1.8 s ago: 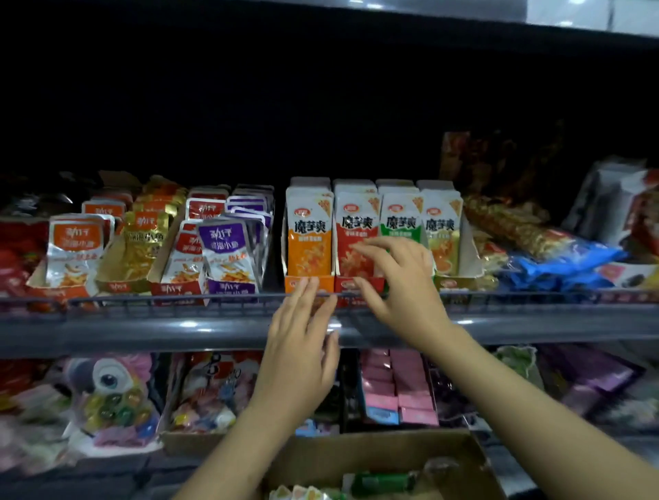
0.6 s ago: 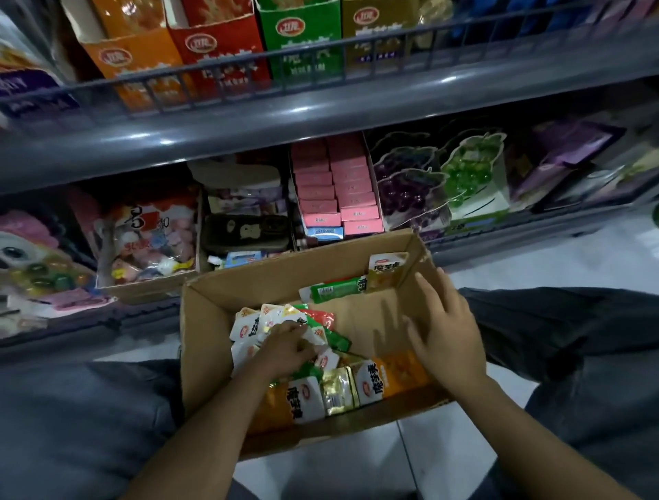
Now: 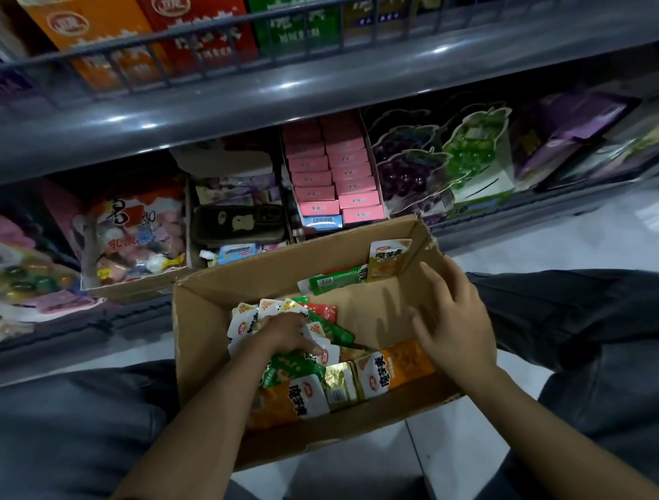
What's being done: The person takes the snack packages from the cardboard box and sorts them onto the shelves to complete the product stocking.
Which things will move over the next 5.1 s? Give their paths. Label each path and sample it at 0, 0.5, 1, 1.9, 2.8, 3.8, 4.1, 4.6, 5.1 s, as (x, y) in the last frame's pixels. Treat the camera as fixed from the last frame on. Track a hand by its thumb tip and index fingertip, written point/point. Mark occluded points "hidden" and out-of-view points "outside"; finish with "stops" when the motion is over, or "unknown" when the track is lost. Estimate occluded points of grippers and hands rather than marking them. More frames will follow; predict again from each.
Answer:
bunch of gold snack packets: (276, 328) (323, 325) (320, 279) (318, 297) (306, 293) (295, 292) (274, 292) (290, 282) (286, 266)
green snack packet: hidden hidden (376, 276) (352, 249) (318, 223) (280, 200) (250, 197) (263, 186) (260, 190)
left hand: (322, 348)/(305, 317) (322, 324)/(318, 314) (317, 267)/(314, 257) (311, 269)/(317, 262) (291, 270)/(280, 260) (270, 249)/(273, 260) (224, 236)/(227, 251) (244, 243)/(255, 244) (226, 239)/(239, 239)
right hand: (409, 311)/(425, 266) (407, 308)/(422, 266) (408, 271)/(411, 243) (310, 271)/(325, 227) (303, 305)/(320, 278) (320, 293)/(311, 274) (351, 258)/(339, 243) (327, 273)/(318, 265) (372, 236)/(365, 218)

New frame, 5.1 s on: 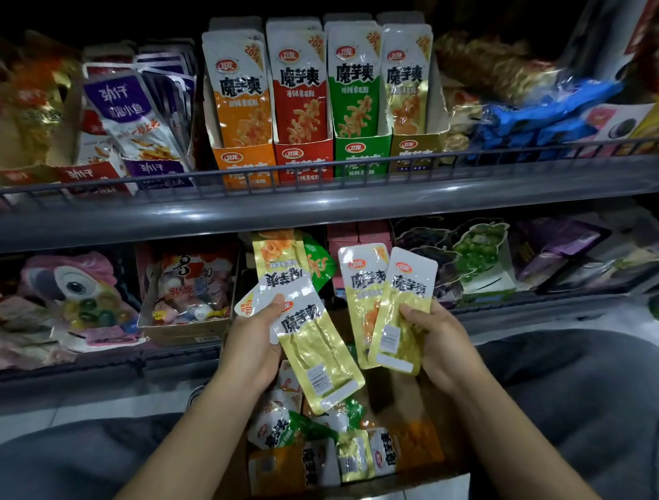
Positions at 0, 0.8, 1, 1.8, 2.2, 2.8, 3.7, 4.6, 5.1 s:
bunch of gold snack packets: (327, 325) (325, 366) (324, 359) (347, 333) (341, 333) (340, 338) (348, 332) (351, 323) (327, 328)
green snack packet: (316, 264) hidden hidden (293, 282) (298, 275) (307, 269) hidden (347, 287) (339, 287)
left hand: (285, 297)/(293, 299) (319, 359)/(326, 351) (318, 342)/(325, 335) (286, 301)/(297, 302) (281, 294)/(295, 301) (278, 285)/(296, 295) (341, 326)/(349, 318) (325, 315)/(335, 310) (326, 306)/(340, 303)
right hand: (398, 310)/(393, 295) (375, 343)/(372, 329) (379, 338)/(377, 323) (366, 333)/(363, 318) (364, 332)/(362, 309) (361, 335)/(352, 309) (362, 318)/(361, 307) (397, 296)/(391, 293) (347, 314)/(335, 289)

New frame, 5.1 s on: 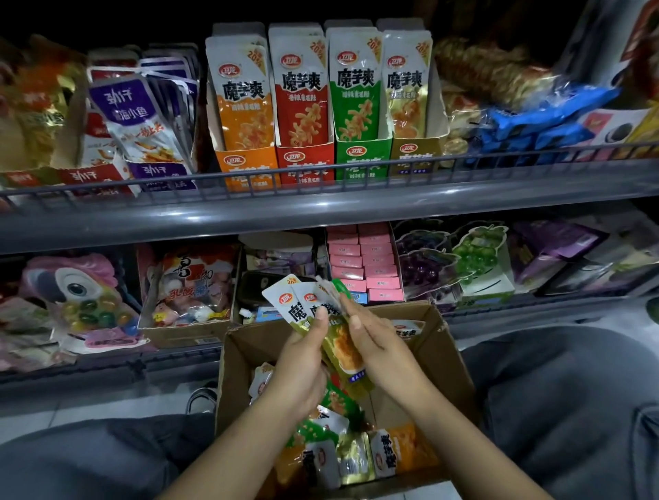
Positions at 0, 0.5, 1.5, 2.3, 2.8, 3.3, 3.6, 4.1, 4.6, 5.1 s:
bunch of gold snack packets: (327, 330) (337, 340) (357, 334) (360, 253) (366, 207) (387, 191) (481, 78) (423, 40) (416, 87) (410, 91)
green snack packet: (340, 289) (352, 281) (311, 318) (319, 312) (325, 280) (343, 266) (384, 199) (370, 183) (365, 186) (366, 188)
left hand: (327, 308)/(341, 305) (316, 295)/(324, 304) (325, 304)/(336, 296) (307, 283)/(339, 273) (311, 230)/(353, 232) (342, 219)/(377, 223) (354, 154)/(380, 157) (378, 133)/(371, 143) (370, 134)/(364, 140) (368, 136)/(363, 144)
right hand: (348, 315)/(336, 290) (343, 334)/(338, 293) (355, 331)/(352, 300) (333, 262)/(361, 226) (339, 204)/(358, 175) (376, 184)/(389, 147) (467, 74)/(487, 31) (410, 45)/(418, 7) (411, 87)/(416, 0) (414, 91)/(400, 24)

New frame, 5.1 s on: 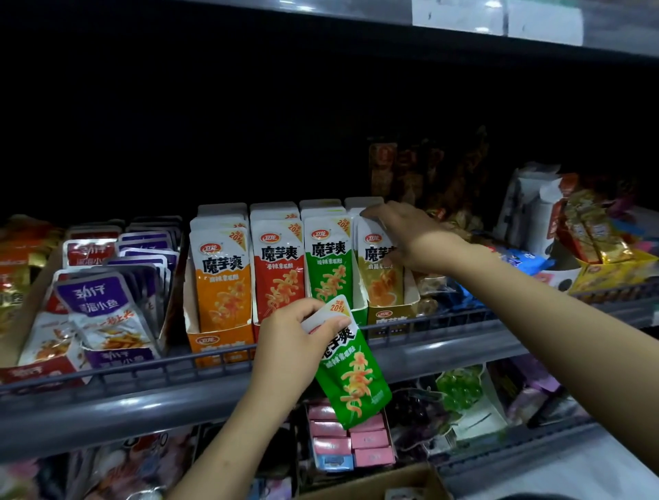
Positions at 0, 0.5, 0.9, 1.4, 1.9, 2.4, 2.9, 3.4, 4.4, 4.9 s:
green snack packet: (347, 363) (337, 353) (341, 311) (330, 262) stops
bunch of gold snack packets: outside outside outside outside outside outside outside outside (348, 495) (320, 488)
left hand: (346, 316)/(341, 324) (327, 306)/(324, 299) (321, 297)/(313, 277) (327, 331)/(327, 299) (328, 377)/(338, 347) outside outside outside outside outside
right hand: (382, 257)/(365, 206) (344, 271)/(337, 244) (341, 263)/(344, 260) (340, 227)/(338, 222) (375, 306)/(366, 284) outside outside outside outside outside

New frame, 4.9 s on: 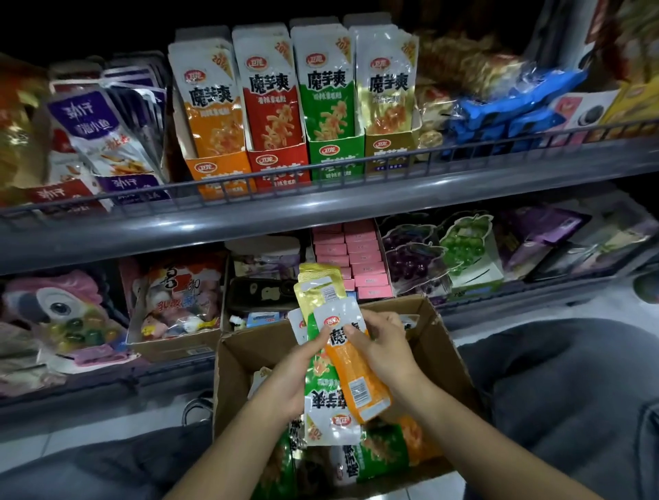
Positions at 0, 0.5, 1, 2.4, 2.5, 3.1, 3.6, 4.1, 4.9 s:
orange snack packet: (352, 359) (417, 297) (371, 232) (208, 100) (214, 110) (206, 114) stops
green snack packet: (325, 387) (340, 373) (350, 290) (194, 214) (197, 217) (246, 194) (339, 91) (335, 86) (330, 101)
bunch of gold snack packets: (319, 289) (329, 269) (301, 167) (37, 61) (41, 67) (103, 60) (202, 121) (205, 115) (216, 118)
left hand: (335, 331)/(350, 337) (358, 317)/(343, 323) (339, 228)/(347, 225) (156, 137)/(174, 154) (160, 139)/(177, 154) (215, 129)/(226, 133) (218, 106)/(243, 117) (224, 106)/(243, 118) (241, 109)/(260, 113)
right hand: (342, 322)/(342, 314) (419, 250)/(410, 251) (373, 184)/(345, 185) (185, 51)/(204, 21) (196, 70)/(207, 33) (236, 211)/(264, 180) (353, 86)/(355, 74) (361, 8)/(315, 16) (335, 63)/(326, 37)

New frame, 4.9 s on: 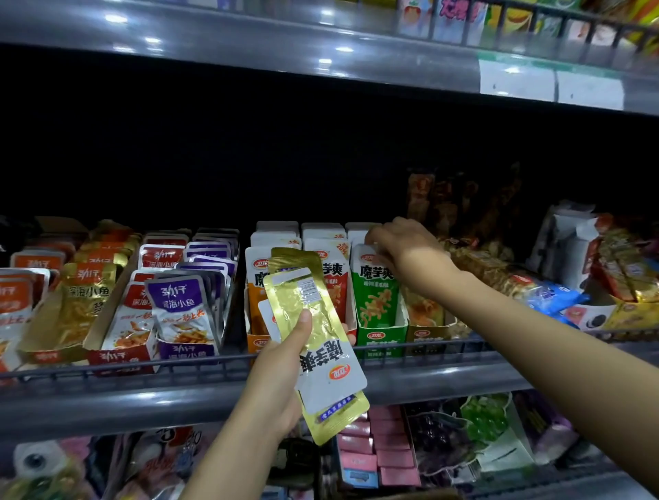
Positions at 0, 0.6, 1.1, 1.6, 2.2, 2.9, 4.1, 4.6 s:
bunch of gold snack packets: (312, 340) (360, 364) (394, 382) (403, 398) (404, 408) (410, 422) (397, 431) (398, 403)
left hand: (315, 310)/(328, 310) (361, 338)/(368, 329) (375, 376)/(377, 363) (392, 387)/(399, 380) (399, 390)/(408, 385) (407, 395)/(424, 401) (394, 408)/(397, 403) (385, 392)/(392, 382)
right hand: (383, 262)/(378, 245) (368, 336)/(369, 322) (432, 332)/(423, 331) (453, 349)/(422, 350) (413, 380)/(408, 364) (429, 376)/(415, 366) (410, 423)/(424, 369) (437, 374)/(443, 354)

